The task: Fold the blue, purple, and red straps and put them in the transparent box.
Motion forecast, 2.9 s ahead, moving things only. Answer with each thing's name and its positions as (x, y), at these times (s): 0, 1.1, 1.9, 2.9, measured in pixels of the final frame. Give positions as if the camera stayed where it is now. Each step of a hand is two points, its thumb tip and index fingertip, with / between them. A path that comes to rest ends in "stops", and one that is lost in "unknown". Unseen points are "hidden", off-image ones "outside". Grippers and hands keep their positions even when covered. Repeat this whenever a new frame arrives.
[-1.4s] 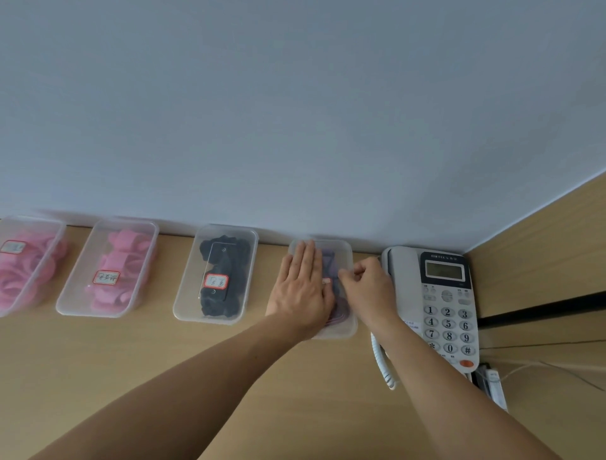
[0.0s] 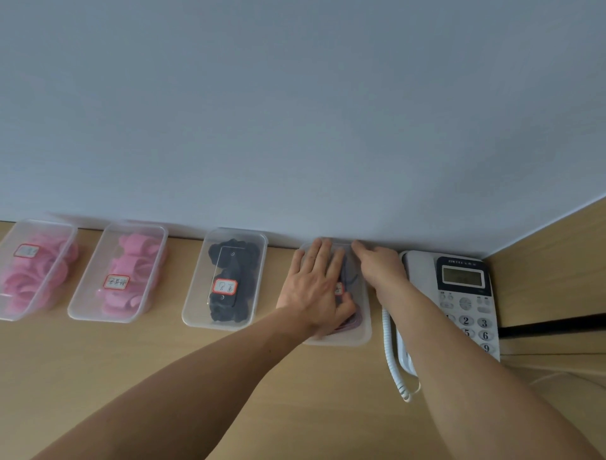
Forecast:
left hand: (346, 290)/(335, 248) (355, 294)/(347, 255) (357, 298)/(362, 267) (341, 331)/(332, 274)
right hand: (355, 240)/(357, 263) (363, 288)/(359, 296) (360, 320)/(361, 324) (356, 323)/(360, 323)

